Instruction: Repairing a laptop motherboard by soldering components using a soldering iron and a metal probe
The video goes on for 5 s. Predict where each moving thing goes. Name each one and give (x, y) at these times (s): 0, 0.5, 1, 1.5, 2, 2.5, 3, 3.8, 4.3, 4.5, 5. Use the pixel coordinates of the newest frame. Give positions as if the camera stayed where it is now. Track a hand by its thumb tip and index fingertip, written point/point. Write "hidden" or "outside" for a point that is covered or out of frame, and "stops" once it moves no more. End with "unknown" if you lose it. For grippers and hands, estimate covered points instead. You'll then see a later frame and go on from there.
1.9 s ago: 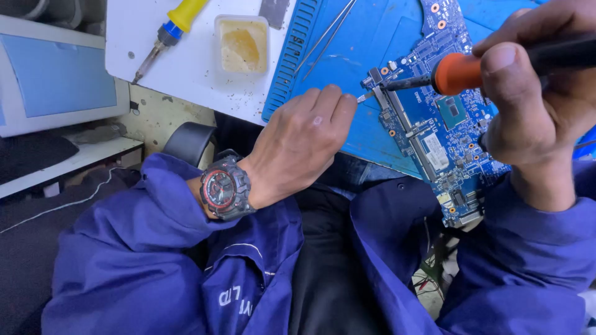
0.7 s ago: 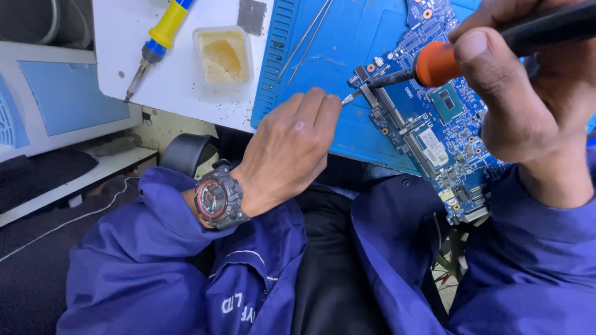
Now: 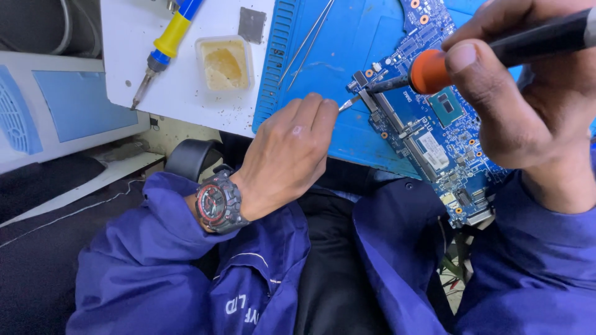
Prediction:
orange and black soldering iron: (432, 72) (433, 77) (427, 77) (430, 72) (431, 69) (430, 71) (432, 72) (435, 68) (435, 69) (435, 71) (444, 88)
thin metal probe: (345, 106) (344, 105) (345, 104) (345, 104) (345, 104) (344, 104) (344, 103) (345, 103) (345, 101) (343, 97) (339, 95)
left hand: (304, 135)/(323, 127) (308, 127)/(322, 125) (308, 129)/(324, 123) (307, 130)/(325, 125) (308, 132)/(327, 121) (313, 128)/(326, 121) (313, 132)/(326, 121) (308, 132)/(326, 118) (298, 128)/(323, 125) (323, 105)/(325, 127) (322, 97)/(319, 126)
right hand: (464, 44)/(454, 46) (467, 56)/(458, 53) (456, 55)/(447, 58) (462, 44)/(451, 52) (461, 42)/(448, 52) (462, 45)/(449, 48) (466, 51)/(454, 49) (471, 44)/(450, 50) (471, 55)/(452, 56) (467, 56)/(454, 49) (481, 83)/(467, 73)

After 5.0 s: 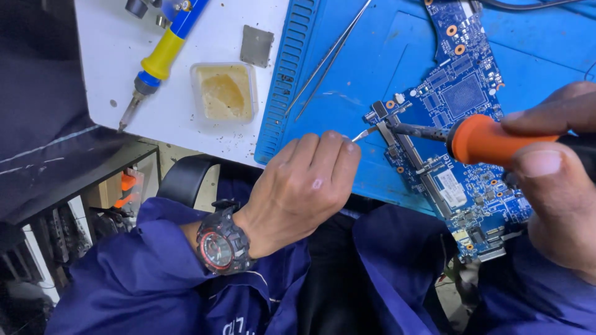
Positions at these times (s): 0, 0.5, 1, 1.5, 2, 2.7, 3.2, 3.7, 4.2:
orange and black soldering iron: (481, 140) (480, 139) (482, 136) (482, 135) (482, 134) (480, 131) (483, 126) (482, 122) (479, 123)
left hand: (340, 138)/(335, 168) (341, 137)/(335, 167) (334, 138)/(336, 166) (331, 140)/(335, 167) (334, 142)/(336, 162) (330, 138)/(336, 162) (332, 137)/(338, 160) (335, 139)/(336, 162) (326, 143)/(336, 159)
right hand: (531, 151)/(506, 123) (531, 148)/(513, 120) (538, 143)/(514, 114) (537, 142)/(514, 115) (534, 137)/(512, 113) (534, 136)/(513, 112) (544, 126)/(512, 102) (540, 123)/(511, 98) (530, 118)/(504, 102)

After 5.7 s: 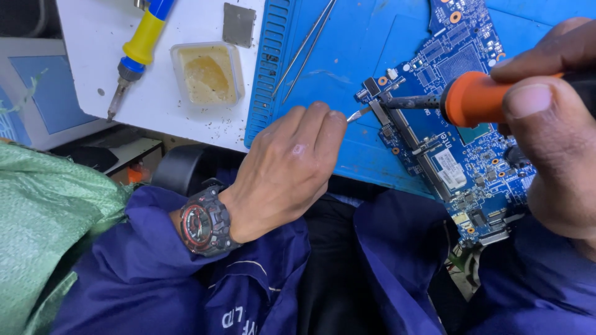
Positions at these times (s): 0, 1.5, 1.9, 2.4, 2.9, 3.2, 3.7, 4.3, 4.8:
left hand: (299, 137)/(325, 145) (302, 137)/(327, 144) (303, 138)/(327, 142) (306, 136)/(326, 144) (316, 132)/(328, 141) (306, 134)/(327, 142) (321, 126)/(326, 142) (316, 131)/(328, 140) (313, 131)/(327, 141)

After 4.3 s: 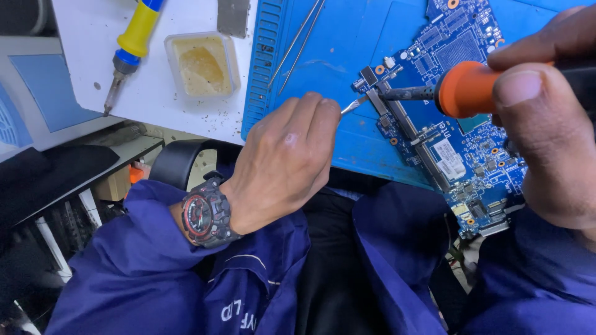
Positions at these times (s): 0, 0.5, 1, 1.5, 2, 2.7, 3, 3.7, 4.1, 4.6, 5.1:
left hand: (311, 123)/(324, 131) (309, 122)/(323, 133) (309, 132)/(322, 133) (300, 125)/(321, 137) (291, 132)/(320, 134) (294, 128)/(322, 133) (316, 127)/(325, 134) (307, 131)/(328, 135) (309, 134)/(329, 132) (309, 130)/(327, 134) (298, 131)/(325, 133)
right hand: (520, 77)/(496, 59) (516, 77)/(496, 61) (514, 82)/(495, 60) (518, 83)/(498, 58) (530, 86)/(506, 54) (527, 73)/(494, 62) (514, 64)/(486, 55) (501, 66)/(473, 63) (505, 67)/(471, 70) (511, 76)/(485, 65) (528, 73)/(494, 60)

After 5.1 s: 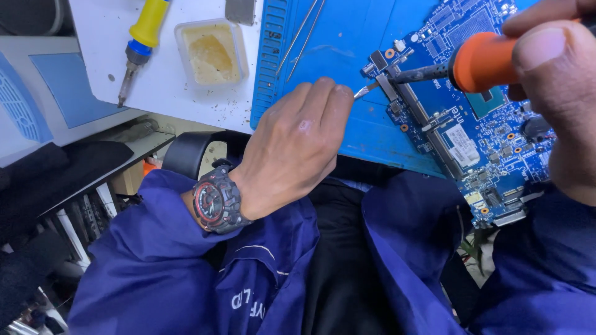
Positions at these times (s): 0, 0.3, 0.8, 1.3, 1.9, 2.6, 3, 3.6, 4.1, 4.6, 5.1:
right hand: (544, 47)/(509, 38) (545, 55)/(516, 37) (542, 43)/(509, 37) (545, 49)/(514, 39) (553, 44)/(522, 28) (539, 40)/(515, 26) (531, 51)/(522, 19) (537, 45)/(514, 30) (534, 43)/(509, 30) (535, 48)/(515, 27) (530, 46)/(515, 24)

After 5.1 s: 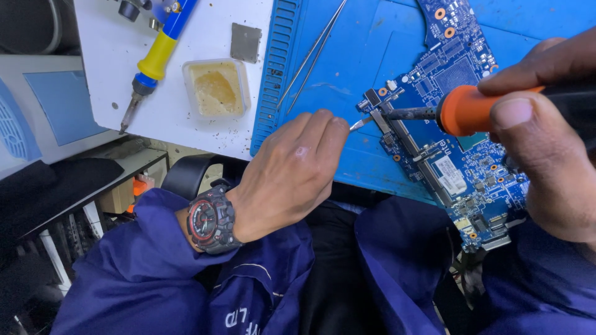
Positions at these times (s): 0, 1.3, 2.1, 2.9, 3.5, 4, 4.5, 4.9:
left hand: (307, 154)/(330, 153) (300, 154)/(327, 154) (306, 145)/(328, 151) (315, 144)/(328, 148) (306, 144)/(328, 150) (310, 147)/(328, 149) (310, 142)/(329, 149) (306, 151)/(329, 151)
right hand: (505, 103)/(491, 78) (507, 106)/(488, 84) (502, 106)/(488, 83) (506, 108)/(493, 85) (512, 108)/(494, 84) (502, 117)/(490, 88) (504, 112)/(492, 85) (512, 108)/(495, 84)

